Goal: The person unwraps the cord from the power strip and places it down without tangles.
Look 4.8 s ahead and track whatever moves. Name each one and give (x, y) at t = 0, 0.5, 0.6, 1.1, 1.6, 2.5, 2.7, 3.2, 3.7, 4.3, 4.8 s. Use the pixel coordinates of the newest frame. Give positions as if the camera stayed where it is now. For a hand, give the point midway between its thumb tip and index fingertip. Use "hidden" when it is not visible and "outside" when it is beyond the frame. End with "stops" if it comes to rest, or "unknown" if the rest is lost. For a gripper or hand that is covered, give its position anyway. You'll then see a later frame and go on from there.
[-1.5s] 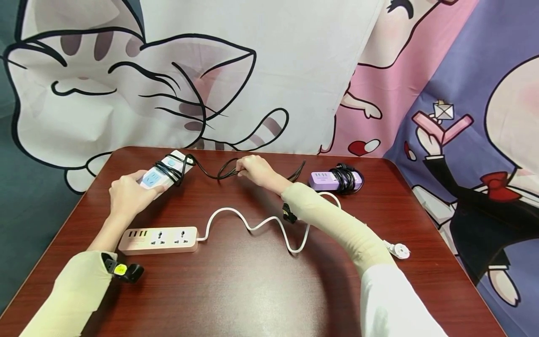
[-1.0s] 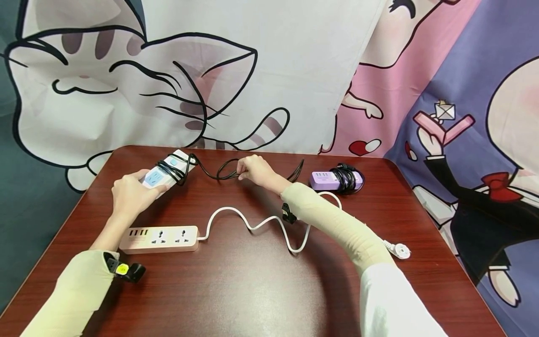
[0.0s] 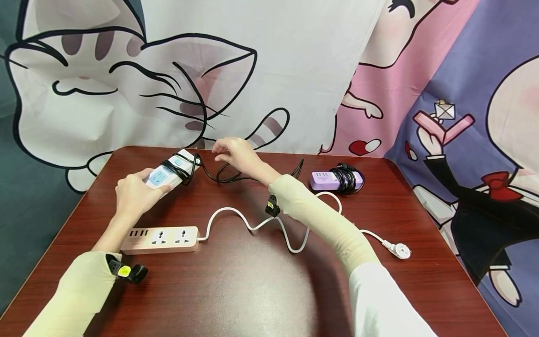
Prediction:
white and blue power strip with black cord: (171, 173) (174, 174) (174, 174) (174, 174) (175, 174) (178, 173) (179, 174) (184, 178) (186, 182) stops
left hand: (159, 178) (163, 179) (164, 179) (164, 180) (164, 179) (167, 178) (169, 180) (173, 182) (175, 187) stops
right hand: (211, 156) (198, 159) (198, 160) (198, 168) (201, 171) (215, 170) (215, 168) (215, 162) (217, 157) (218, 155) (223, 159)

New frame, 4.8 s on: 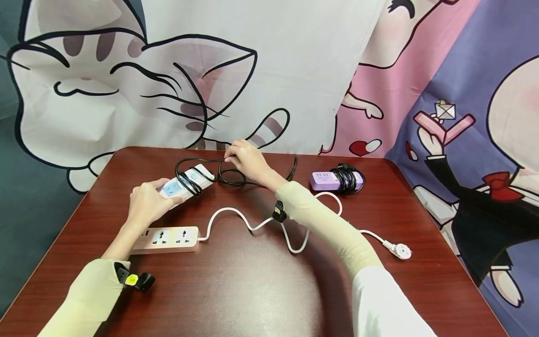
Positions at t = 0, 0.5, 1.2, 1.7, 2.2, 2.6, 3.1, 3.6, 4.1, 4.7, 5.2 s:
white and blue power strip with black cord: (184, 185) (180, 183) (170, 177) (168, 174) (164, 170) (169, 170) (176, 172) (180, 172) (184, 175) (190, 181) (188, 182)
left hand: (173, 190) (170, 187) (159, 181) (157, 180) (155, 177) (158, 177) (166, 178) (168, 178) (171, 181) (179, 186) (177, 187)
right hand: (224, 159) (228, 164) (234, 172) (242, 178) (242, 177) (240, 174) (234, 171) (232, 168) (229, 165) (227, 157) (224, 155)

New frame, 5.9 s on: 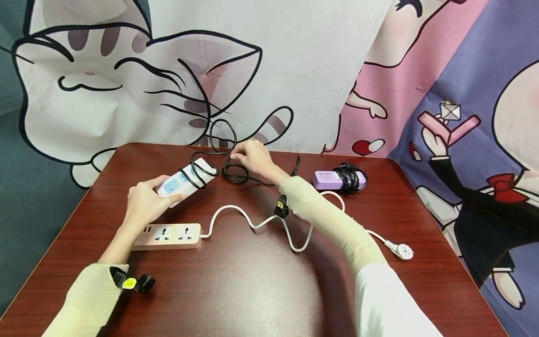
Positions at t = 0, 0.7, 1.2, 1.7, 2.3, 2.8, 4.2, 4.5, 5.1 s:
white and blue power strip with black cord: (185, 181) (178, 180) (171, 177) (163, 173) (156, 168) (161, 166) (187, 181) (190, 186) (187, 190)
left hand: (174, 187) (165, 185) (159, 183) (153, 179) (147, 175) (153, 173) (174, 184) (177, 189) (174, 190)
right hand: (229, 155) (231, 157) (234, 159) (235, 162) (240, 164) (244, 164) (238, 151) (238, 149) (236, 144)

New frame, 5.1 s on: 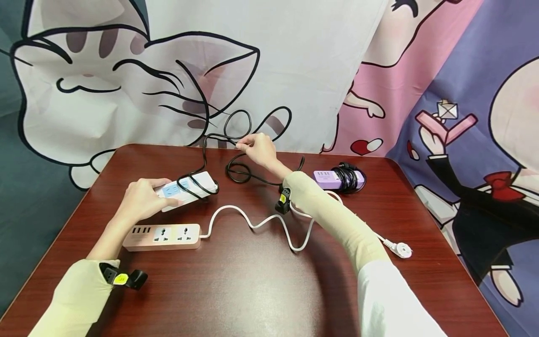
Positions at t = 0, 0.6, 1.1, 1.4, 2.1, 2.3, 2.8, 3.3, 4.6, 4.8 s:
white and blue power strip with black cord: (186, 191) (178, 192) (171, 190) (166, 186) (157, 177) (154, 174) (148, 171) (152, 170) (165, 169) (165, 169)
left hand: (173, 191) (164, 194) (159, 192) (153, 188) (146, 182) (143, 180) (137, 176) (142, 176) (155, 174) (155, 174)
right hand: (235, 144) (235, 143) (239, 143) (241, 144) (250, 150) (254, 152) (258, 161) (262, 164) (195, 157) (196, 156)

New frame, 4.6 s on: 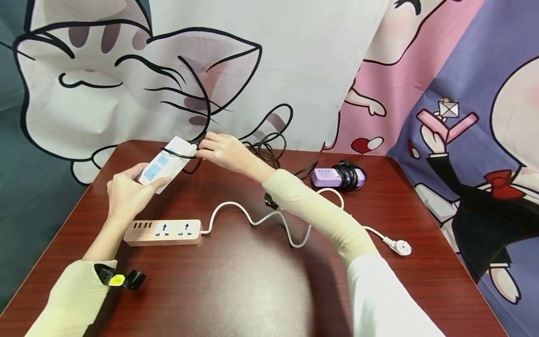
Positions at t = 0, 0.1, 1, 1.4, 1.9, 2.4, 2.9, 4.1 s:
white and blue power strip with black cord: (167, 165) (166, 165) (167, 163) (173, 167) (174, 172) (174, 174) (169, 174) (139, 178)
left hand: (156, 170) (157, 170) (156, 170) (161, 173) (162, 176) (162, 178) (157, 177) (123, 183)
right hand: (196, 153) (197, 152) (209, 158) (215, 152) (219, 144) (222, 138) (227, 139) (241, 145)

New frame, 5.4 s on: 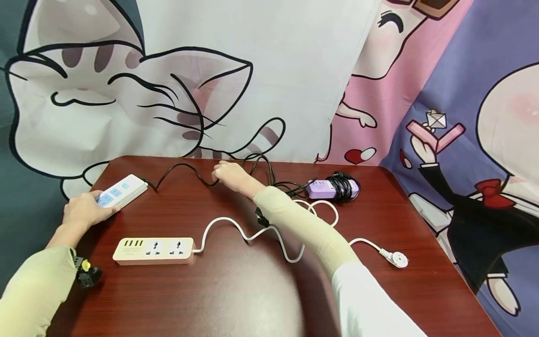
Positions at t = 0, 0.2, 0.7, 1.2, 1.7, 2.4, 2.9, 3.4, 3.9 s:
left hand: (103, 201) (102, 203) (103, 204) (129, 183) (207, 174) (274, 172) (321, 174) (338, 177) (336, 186)
right hand: (218, 181) (216, 183) (227, 187) (244, 184) (269, 177) (322, 171) (350, 161) (351, 164) (358, 174)

